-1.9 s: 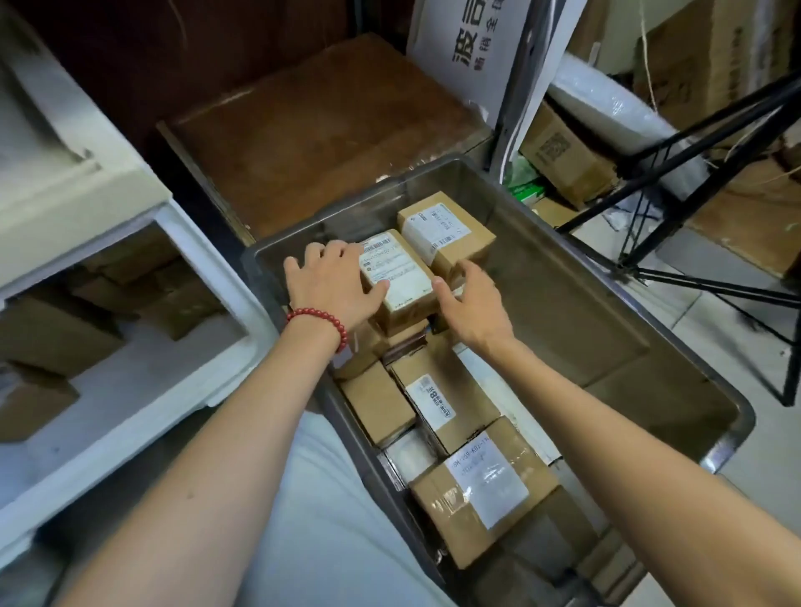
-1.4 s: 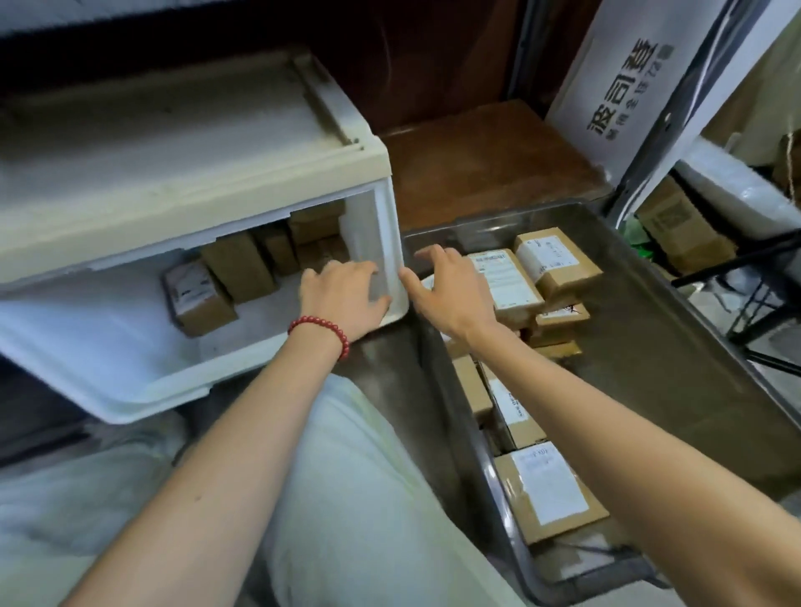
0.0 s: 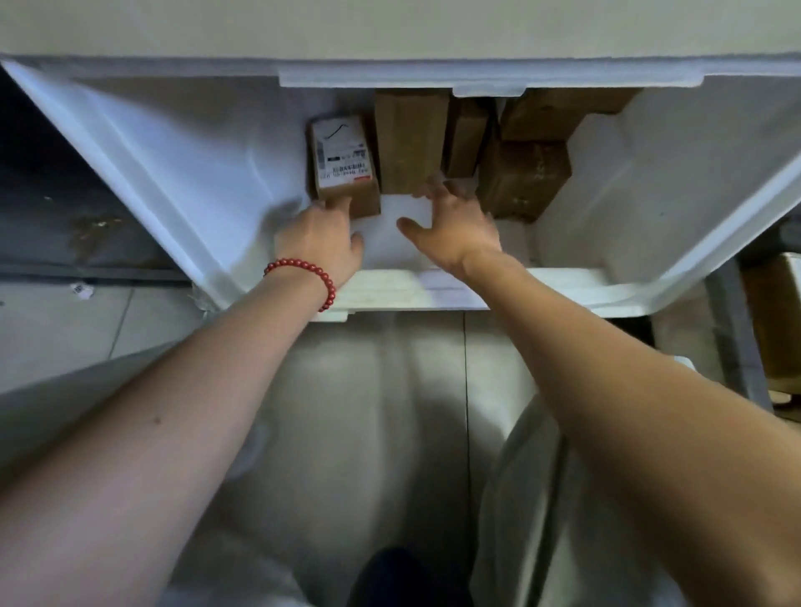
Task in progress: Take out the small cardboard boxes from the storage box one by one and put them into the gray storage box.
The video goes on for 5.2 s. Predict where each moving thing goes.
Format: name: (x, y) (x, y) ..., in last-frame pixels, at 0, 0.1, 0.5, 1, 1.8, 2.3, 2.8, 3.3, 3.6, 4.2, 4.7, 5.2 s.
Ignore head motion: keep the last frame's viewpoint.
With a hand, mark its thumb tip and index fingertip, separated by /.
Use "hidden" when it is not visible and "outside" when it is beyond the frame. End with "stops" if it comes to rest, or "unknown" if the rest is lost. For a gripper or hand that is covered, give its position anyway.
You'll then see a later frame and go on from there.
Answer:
cardboard box with check-marked label: (343, 163) (343, 163) (345, 163) (350, 191) (277, 277) (369, 334) (379, 319) (385, 342) (372, 331) (336, 354) (476, 406) hidden
left hand: (359, 225)/(344, 194) (350, 218)/(335, 191) (349, 210)/(313, 169) (351, 191)/(306, 172) (305, 345)/(202, 253) (333, 349)/(259, 254) (380, 439)/(302, 299) (352, 437)/(315, 294) (345, 401)/(297, 268) (248, 293)/(249, 323) (410, 296)/(326, 234) outside
right hand: (400, 214)/(418, 186) (392, 208)/(412, 184) (370, 199)/(372, 178) (370, 203)/(374, 197) (344, 380)/(323, 320) (458, 301)/(481, 242) (479, 273)/(480, 280) (475, 271)/(493, 262) (474, 263)/(493, 251) (398, 353)/(429, 257) (593, 275)/(560, 185) outside

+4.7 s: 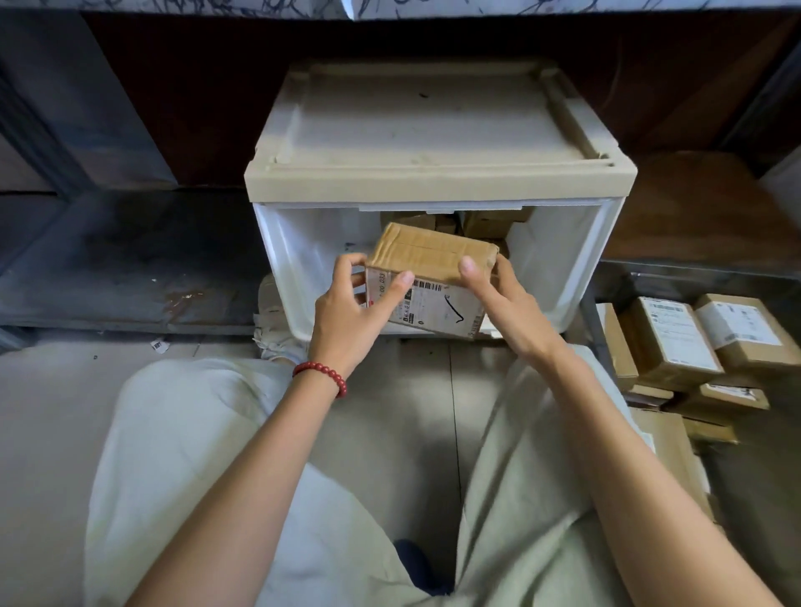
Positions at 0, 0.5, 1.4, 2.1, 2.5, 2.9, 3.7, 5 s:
cardboard box with check-marked label: (431, 278) (729, 294) (763, 384) (661, 443) (664, 426) stops
plain brown cardboard box: (411, 220) (411, 220) (411, 220) (411, 220) (411, 220) (411, 220) (411, 220) (399, 257)
left hand: (413, 274)/(379, 261) (651, 268)/(620, 239) (713, 375)/(702, 311) (692, 384)/(683, 346) (624, 344)/(605, 312) (486, 300)/(467, 269) (394, 286)/(375, 256) (412, 278)/(371, 248)
right hand: (467, 259)/(473, 245) (687, 314)/(750, 274) (746, 397)/(748, 404) (655, 453)/(661, 462) (649, 409)/(672, 404) (551, 308)/(572, 288) (428, 274)/(446, 250) (416, 279)/(434, 246)

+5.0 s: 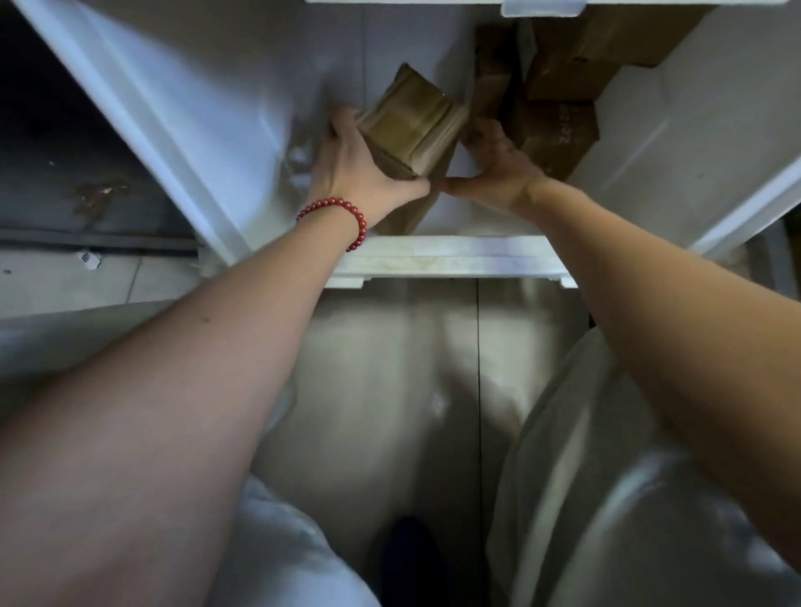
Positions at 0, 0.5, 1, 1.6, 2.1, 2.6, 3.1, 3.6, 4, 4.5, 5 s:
plain brown cardboard box: (411, 138) (462, 132) (428, 272) (373, 258) (379, 275) (363, 292) (361, 336) (343, 363) (391, 320) hidden outside
left hand: (433, 181)/(362, 120) (439, 242)/(390, 95) (451, 398)/(318, 233) (214, 282)/(212, 251) (217, 277)/(235, 265) (215, 277)/(206, 345) (207, 279)/(207, 333) (207, 291)/(208, 269) (222, 266)/(217, 245) unknown
right hand: (439, 179)/(471, 116) (490, 261)/(541, 159) (488, 325)/(545, 218) (487, 277)/(506, 230) (520, 222)/(480, 220) (549, 213)/(467, 215) (445, 319)/(439, 304) (469, 298)/(429, 311) (474, 279)/(450, 248) unknown

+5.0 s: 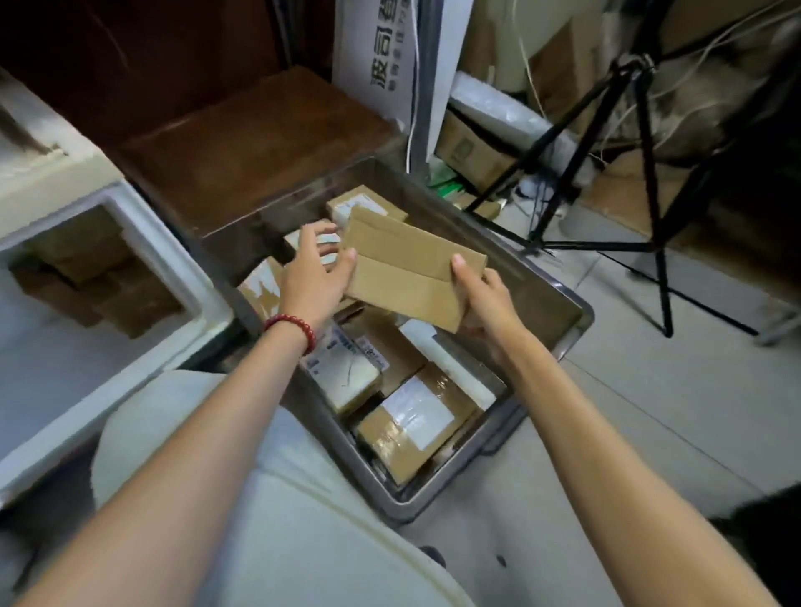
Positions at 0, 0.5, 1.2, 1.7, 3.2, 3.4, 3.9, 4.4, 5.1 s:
plain brown cardboard box: (411, 269) (447, 303) (441, 323) (449, 321) stops
flat cardboard box with green logo: (50, 288) (50, 288) (50, 288) (50, 288) (50, 288) (50, 288) (45, 287) (57, 288) outside
left hand: (349, 243)/(336, 227) (426, 281)/(415, 256) (387, 275)/(373, 257) (234, 313)/(218, 294) outside outside (8, 381)/outside outside outside
right hand: (456, 256)/(459, 268) (475, 306)/(497, 318) (443, 274)/(475, 272) (296, 302)/(328, 276) (71, 366)/(82, 319) (56, 359)/(56, 314) (58, 338)/(29, 281) (60, 302)/(32, 270) (9, 360)/(24, 328)

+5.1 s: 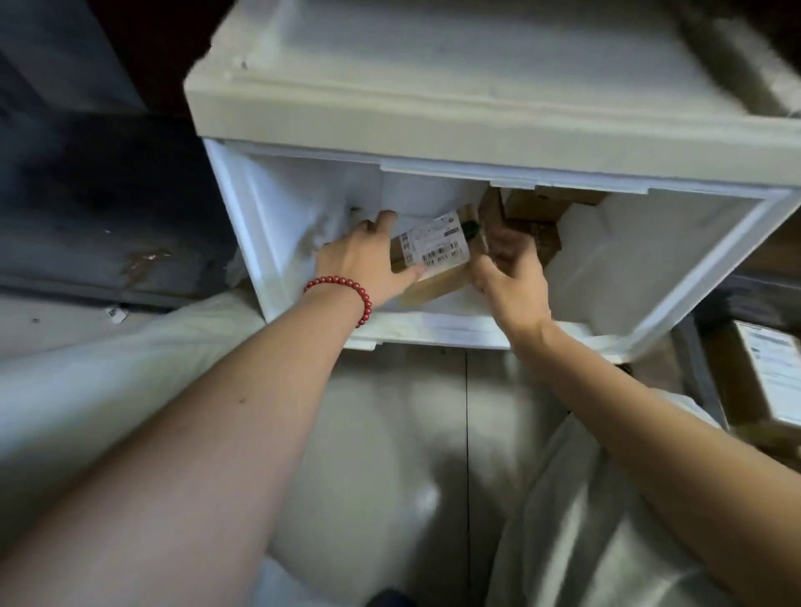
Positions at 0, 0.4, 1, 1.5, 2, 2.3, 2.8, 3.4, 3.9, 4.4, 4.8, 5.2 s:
flat cardboard box with green logo: (438, 254) (497, 297) (501, 299) (493, 304) (692, 322) outside outside (726, 505) (749, 506) (772, 507) stops
left hand: (423, 260)/(392, 209) (466, 378)/(468, 262) (511, 321)/(457, 254) (486, 252)/(434, 239) (788, 339)/(710, 207) outside outside outside (702, 401)/(688, 343) (523, 317)/(500, 257) (469, 290)/(457, 239) (503, 259)/(513, 195)
right hand: (475, 249)/(494, 229) (590, 295)/(618, 291) (580, 287)/(588, 273) (548, 298)/(576, 262) outside outside outside (784, 540)/outside (789, 431)/outside (588, 287)/(595, 253) (523, 281)/(569, 248) (535, 252)/(614, 215)

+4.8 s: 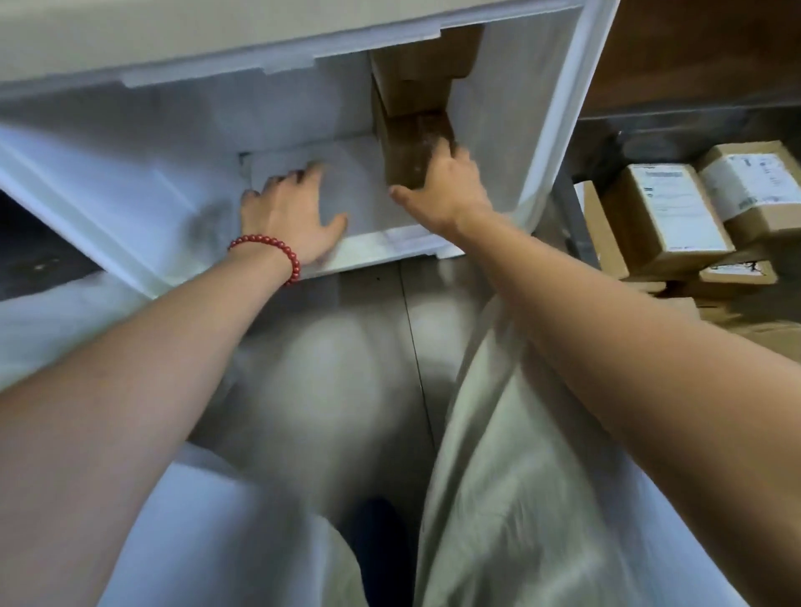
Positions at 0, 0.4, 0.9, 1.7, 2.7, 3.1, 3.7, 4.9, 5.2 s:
long taped cardboard box with white label: (428, 56) (428, 56) (423, 56) (316, 108) (265, 251) (254, 297) (253, 328) (192, 319) (158, 324)
left hand: (345, 209)/(320, 159) (382, 168)/(370, 93) (393, 101)/(361, 41) (354, 136)/(296, 120) (222, 286)/(224, 275) (195, 321)/(196, 304) (95, 356)/(128, 343) (43, 379)/(80, 352) outside/(67, 380)
right hand: (393, 185)/(437, 137) (412, 151)/(480, 87) (409, 105)/(474, 50) (347, 146)/(367, 107) (318, 349)/(325, 310) (367, 277)/(364, 237) (343, 304)/(339, 269) (294, 255)/(279, 274) (261, 260)/(272, 274)

